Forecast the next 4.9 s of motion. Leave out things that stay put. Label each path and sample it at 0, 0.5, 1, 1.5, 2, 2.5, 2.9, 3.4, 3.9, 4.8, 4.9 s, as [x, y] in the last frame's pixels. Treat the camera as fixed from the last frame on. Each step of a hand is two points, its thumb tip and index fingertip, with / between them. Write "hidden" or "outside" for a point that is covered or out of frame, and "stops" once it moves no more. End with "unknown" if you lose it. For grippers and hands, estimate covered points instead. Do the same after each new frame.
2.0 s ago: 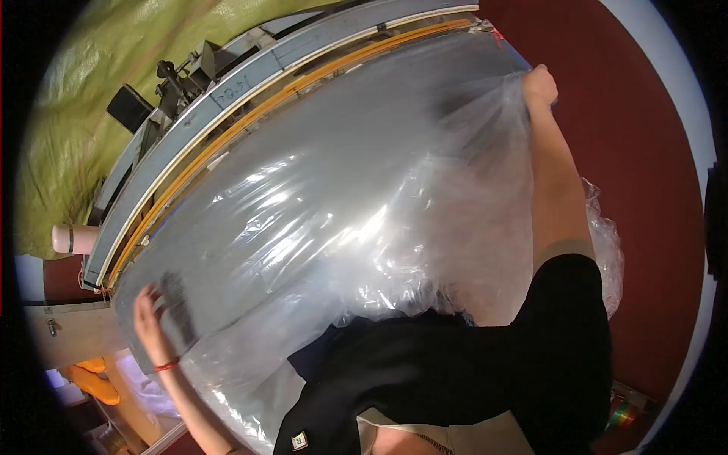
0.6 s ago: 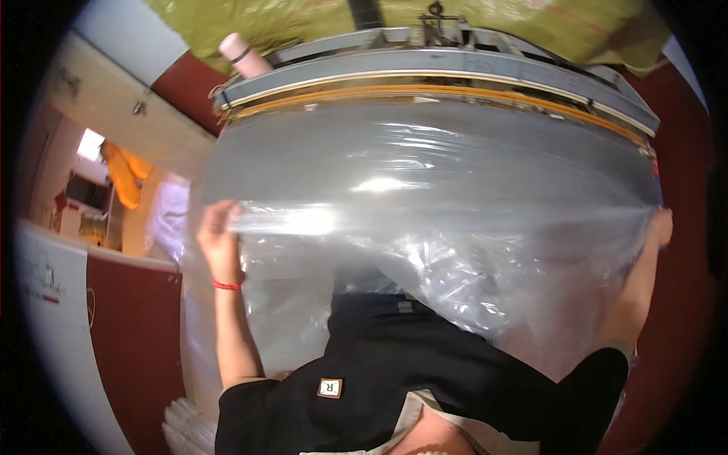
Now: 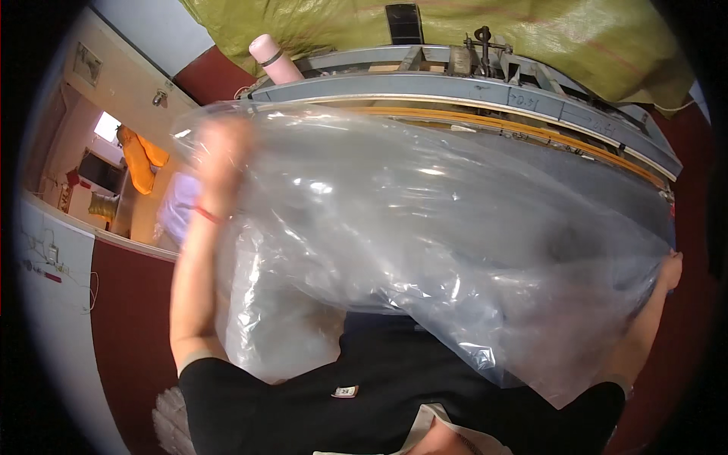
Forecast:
large clear plastic sheet: [421, 233] [420, 238] [447, 247] [470, 229] [474, 227] [460, 226] [395, 252] [366, 272] [443, 288] [488, 275] [476, 276]
left hand: [245, 149]/[244, 131] [320, 173]/[319, 153] [334, 136]/[331, 131] [271, 124]/[272, 129] [266, 119]/[268, 125] [271, 123]/[273, 122] [256, 167]/[258, 164] [235, 219]/[237, 210] [270, 265]/[276, 262] [240, 170]/[230, 167] [277, 148]/[272, 141]
right hand: [674, 249]/[675, 255] [673, 249]/[675, 255] [696, 276]/[691, 272] [665, 192]/[664, 199] [663, 187]/[663, 190] [662, 189]/[662, 190] [675, 180]/[681, 173] [352, 180]/[360, 177] [686, 255]/[684, 259] [670, 250]/[672, 258] [669, 245]/[672, 253]

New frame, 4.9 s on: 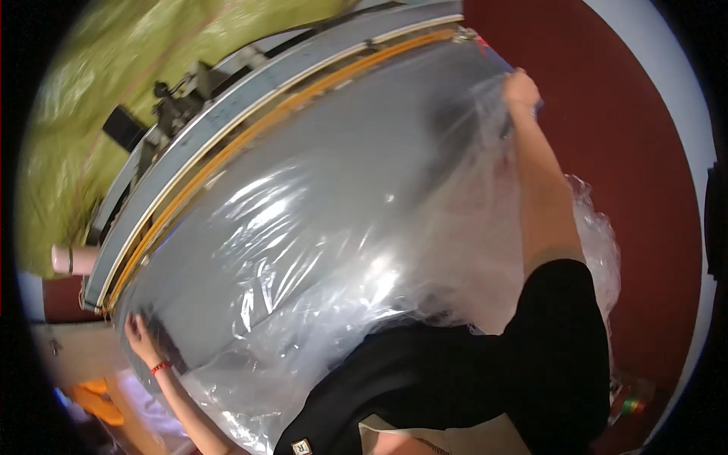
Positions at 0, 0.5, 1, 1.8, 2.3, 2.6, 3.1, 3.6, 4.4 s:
large clear plastic sheet: [358, 256] [377, 245] [343, 279] [290, 299] [289, 293] [288, 281] [299, 280] [309, 246] [321, 214]
left hand: [136, 316]/[130, 312] [461, 256]/[456, 227] [178, 376]/[180, 323] [133, 346]/[127, 336] [162, 321]/[155, 317] [154, 290]/[151, 291] [148, 276]/[143, 277] [111, 300]/[117, 296] [113, 297]/[119, 297]
right hand: [510, 75]/[519, 77] [511, 76]/[518, 79] [513, 73]/[521, 74] [517, 73]/[523, 77] [514, 73]/[521, 75] [517, 74]/[524, 77] [549, 78]/[540, 80] [522, 38]/[516, 45] [466, 32]/[471, 34]

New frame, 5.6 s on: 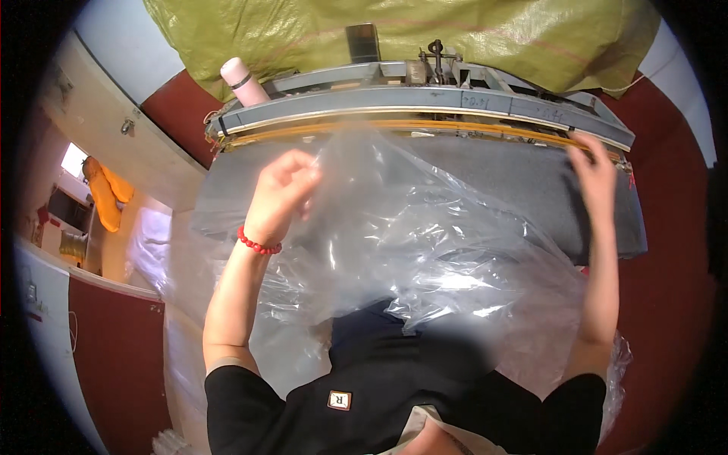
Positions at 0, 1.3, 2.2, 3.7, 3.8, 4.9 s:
large clear plastic sheet: [409, 256] [395, 254] [483, 283] [415, 262] [415, 261] [394, 234]
left hand: [317, 168]/[316, 174] [282, 237]/[276, 236] [594, 272]/[596, 255] [267, 276]/[283, 264] [274, 265]/[289, 260] [277, 190]/[287, 157]
right hand: [577, 156]/[579, 144] [627, 194]/[627, 199] [636, 207]/[635, 215] [636, 202]/[638, 208] [637, 204]/[638, 210] [641, 209]/[641, 213]

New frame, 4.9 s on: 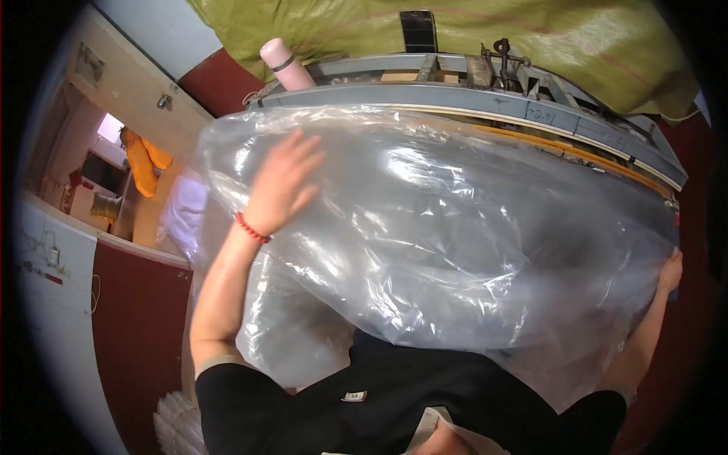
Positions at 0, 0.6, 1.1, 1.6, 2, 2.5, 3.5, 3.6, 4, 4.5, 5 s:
large clear plastic sheet: [432, 245] [437, 257] [454, 275] [485, 256] [488, 236] [471, 245] [437, 271] [445, 270] [464, 268] [486, 297] [497, 299]
left hand: [311, 188]/[323, 155] [343, 175]/[339, 159] [343, 155]/[336, 153] [297, 129]/[301, 133] [294, 122]/[295, 126] [292, 129]/[292, 128] [283, 200]/[286, 192] [291, 187]/[295, 181] [353, 143]/[348, 140] [414, 170]/[406, 170] [428, 161]/[422, 153]

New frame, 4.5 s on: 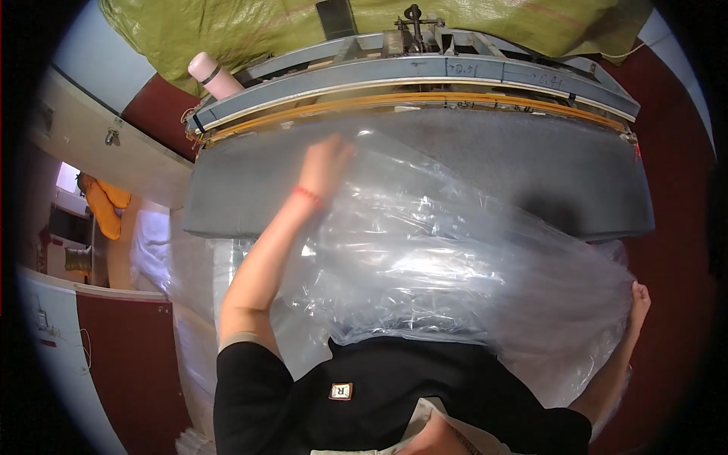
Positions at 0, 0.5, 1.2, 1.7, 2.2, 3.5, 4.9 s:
large clear plastic sheet: [449, 262] [461, 262] [427, 212] [425, 214] [425, 235] [417, 251] [454, 268]
left hand: [350, 149]/[343, 151] [365, 139]/[357, 133] [260, 124]/[262, 127] [244, 131]/[244, 133] [271, 146]/[272, 148] [231, 280]/[231, 271] [437, 282]/[445, 271]
right hand: [637, 284]/[634, 290] [643, 272]/[640, 277] [594, 115]/[595, 121] [602, 120]/[603, 121] [624, 217]/[623, 225] [638, 109]/[635, 105] [635, 178]/[636, 184]

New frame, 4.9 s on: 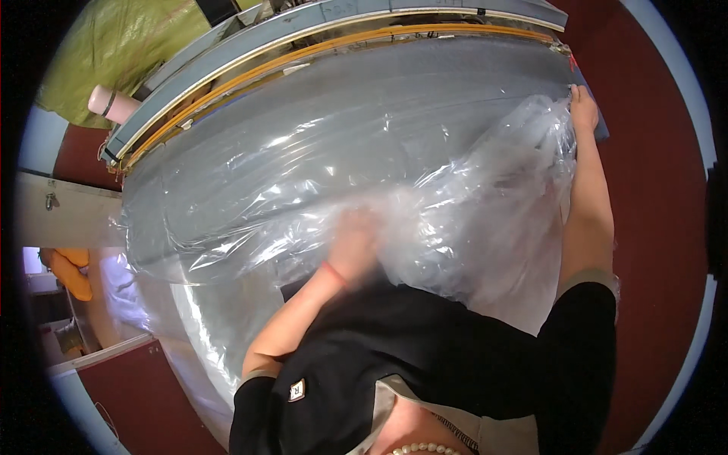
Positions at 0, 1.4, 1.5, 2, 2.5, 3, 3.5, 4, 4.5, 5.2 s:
large clear plastic sheet: [398, 216] [373, 208] [366, 209] [354, 211] [295, 222] [315, 201] [333, 204] [353, 170] [346, 145] [293, 182]
left hand: [376, 236]/[381, 223] [253, 261]/[252, 242] [218, 276]/[213, 254] [109, 260]/[83, 243] [99, 290]/[98, 279] [175, 244]/[164, 225] [192, 175]/[187, 167] [148, 161]/[152, 160] [148, 144]/[152, 151] [120, 193]/[118, 190]
right hand: [575, 86]/[577, 92] [573, 86]/[576, 89] [576, 87]/[578, 90] [581, 92]/[583, 94] [580, 90]/[581, 92] [578, 87]/[580, 91] [609, 97]/[602, 96] [572, 53]/[570, 54] [532, 35]/[534, 41] [331, 24]/[336, 10]

